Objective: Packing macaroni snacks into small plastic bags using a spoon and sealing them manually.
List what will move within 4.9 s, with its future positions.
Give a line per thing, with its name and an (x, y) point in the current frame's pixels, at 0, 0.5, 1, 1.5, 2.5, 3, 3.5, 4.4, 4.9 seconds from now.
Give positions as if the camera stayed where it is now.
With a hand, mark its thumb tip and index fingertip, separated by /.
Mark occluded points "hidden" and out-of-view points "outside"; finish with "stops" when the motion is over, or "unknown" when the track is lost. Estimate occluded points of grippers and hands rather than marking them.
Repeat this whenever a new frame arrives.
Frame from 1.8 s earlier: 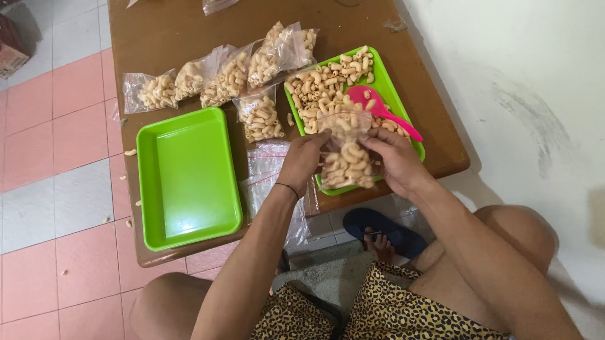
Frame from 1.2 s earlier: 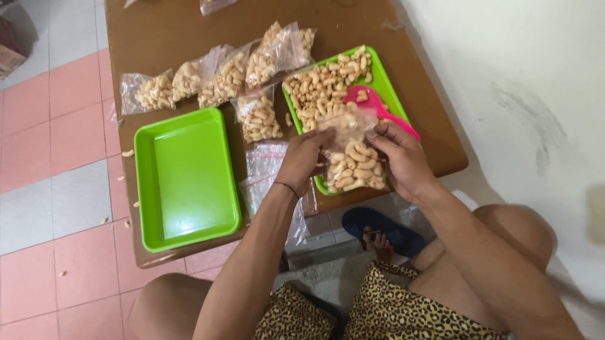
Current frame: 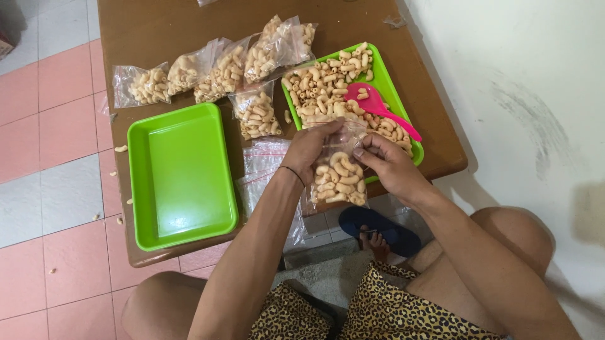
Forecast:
clear zip bag filled with macaroni: (339, 170) (345, 163) (334, 203) (323, 232) (329, 184) (335, 194) (324, 196) (305, 194) (152, 57)
left hand: (346, 122)/(341, 131) (335, 138)/(343, 141) (317, 224)/(323, 211) (308, 241)/(310, 237) (299, 177)/(299, 168) (304, 190)/(304, 181) (293, 194)/(291, 187) (283, 186)/(286, 181) (126, 46)/(135, 59)
right hand: (357, 154)/(356, 155) (364, 143)/(363, 143) (336, 215)/(334, 216) (326, 234)/(327, 236) (333, 174)/(331, 166) (337, 183)/(336, 179) (329, 189)/(323, 186) (319, 181)/(315, 154) (366, 148)/(364, 134)

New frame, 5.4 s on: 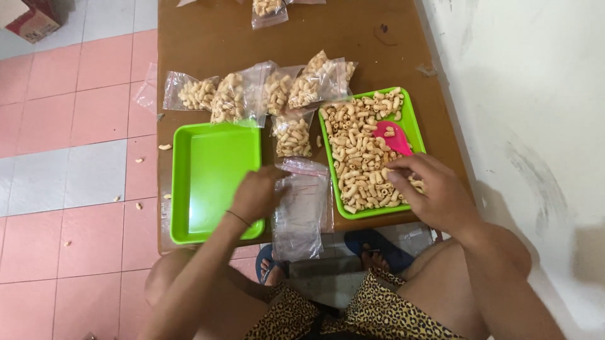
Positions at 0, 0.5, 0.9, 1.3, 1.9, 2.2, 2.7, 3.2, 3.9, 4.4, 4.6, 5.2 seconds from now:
small clear zip bag: hidden (298, 219) (303, 206) (314, 211) (322, 222) (326, 215) (351, 202) (334, 233) (338, 231) (338, 234) (340, 234) (343, 228)
left hand: (287, 190)/(289, 178) (289, 193)/(292, 190) (308, 201)/(309, 202) (303, 190)/(300, 178) (324, 205)/(322, 202) (326, 203)/(329, 204) (315, 217)/(313, 209) (337, 227)/(334, 231) (344, 230)/(343, 226) (345, 234)/(343, 230) (346, 234)/(343, 232) (321, 231)/(321, 223)
right hand: (388, 177)/(388, 168) (367, 195)/(365, 188) (361, 229)/(358, 222) (360, 249)/(357, 243) (340, 239)/(340, 223) (330, 221)/(331, 204) (369, 205)/(370, 190) (341, 239)/(345, 224) (344, 236)/(346, 226) (345, 239)/(346, 233) (347, 233)/(346, 230) (358, 237)/(363, 227)

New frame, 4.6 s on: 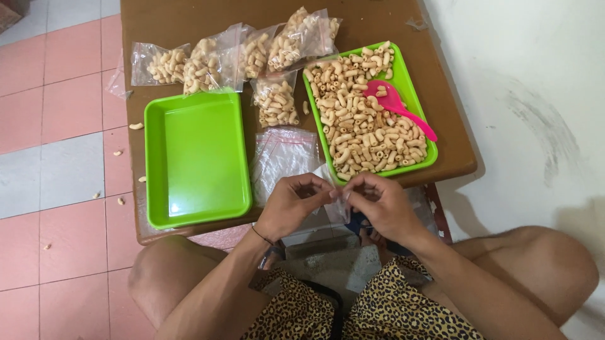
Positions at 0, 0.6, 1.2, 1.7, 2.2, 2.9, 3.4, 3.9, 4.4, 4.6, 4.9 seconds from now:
small clear zip bag: (334, 195) (336, 189) (328, 181) (302, 131) (312, 111) (318, 114) (321, 104) stops
pink plastic spoon: (393, 102) (393, 102) (393, 102) (392, 102) (398, 89) (393, 84) (365, 70) (342, 75) (391, 81) (384, 87) (383, 90)
left hand: (340, 192)/(336, 191) (312, 193)/(311, 184) (342, 204)/(332, 153) (321, 152)/(307, 107) (335, 125)/(317, 97) (339, 129)/(314, 99) (344, 116)/(308, 90) (339, 112)/(306, 86) (340, 117)/(311, 89) stops
right hand: (341, 193)/(341, 190) (354, 198)/(359, 185) (375, 159)/(365, 147) (411, 133)/(425, 124) (441, 99)/(444, 107) (424, 86)/(420, 85) (419, 67)/(406, 69) (387, 87)/(378, 71) (421, 77)/(416, 72) (416, 82)/(408, 81) (413, 89)/(404, 90)

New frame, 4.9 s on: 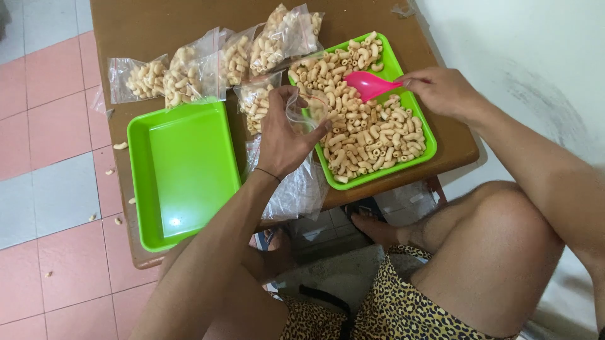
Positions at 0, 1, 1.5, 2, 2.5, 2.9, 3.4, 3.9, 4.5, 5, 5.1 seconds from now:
pink plastic spoon: (373, 85) (360, 66) (344, 58) (390, 66) (388, 76) (390, 71) (380, 83) (382, 84) (381, 91) (374, 96) (372, 98)
right hand: (405, 82)/(396, 83) (417, 61)/(400, 58) (405, 64)/(394, 46) (429, 59)/(421, 54) (424, 68)/(420, 61) (424, 65)/(417, 65) (414, 75)/(409, 71) (418, 77)/(414, 71) (415, 82)/(411, 78) (406, 87)/(401, 87) (403, 91)/(403, 91)

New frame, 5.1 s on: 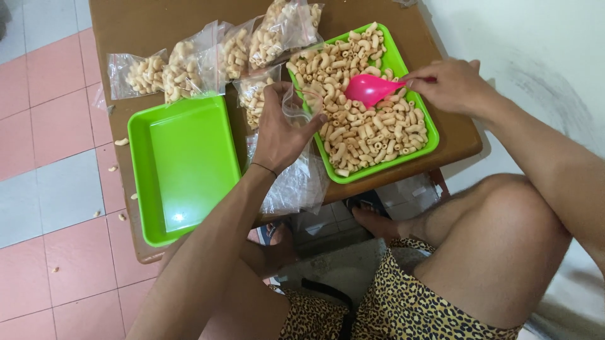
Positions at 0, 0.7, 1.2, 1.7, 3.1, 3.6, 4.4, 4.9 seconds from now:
pink plastic spoon: (373, 89) (380, 81) (364, 54) (357, 46) (384, 64) (338, 77) (380, 79) (383, 67)
left hand: (326, 115)/(292, 92) (328, 117)/(292, 91) (333, 122)/(298, 93) stops
right hand: (406, 81)/(405, 82) (423, 71)/(413, 72) (426, 53)/(411, 45) (409, 54)/(405, 38) (434, 56)/(426, 55) (394, 82)/(383, 63) (417, 70)/(408, 69) (429, 62)/(421, 59)

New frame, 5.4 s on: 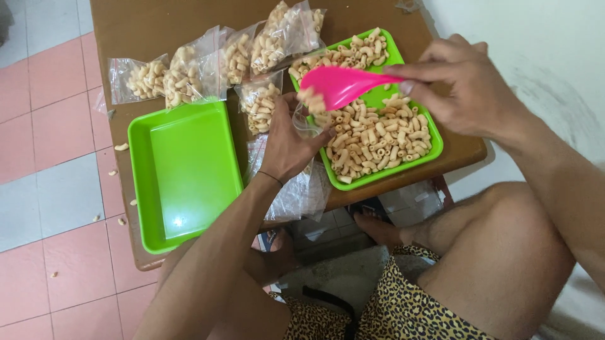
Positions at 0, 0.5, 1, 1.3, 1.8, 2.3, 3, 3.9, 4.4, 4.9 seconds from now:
pink plastic spoon: (342, 85) (400, 53) (375, 85) (379, 79) (374, 61) (340, 68) (376, 89) (383, 72) (340, 79) (384, 78)
right hand: (406, 88)/(391, 72) (438, 62)/(432, 46) (413, 83)/(400, 78) (420, 74)/(408, 73) (431, 60)/(416, 52) (402, 79)/(393, 59) (414, 82)/(406, 76) (433, 67)/(421, 64) (403, 81)/(390, 64) (428, 66)/(422, 60)

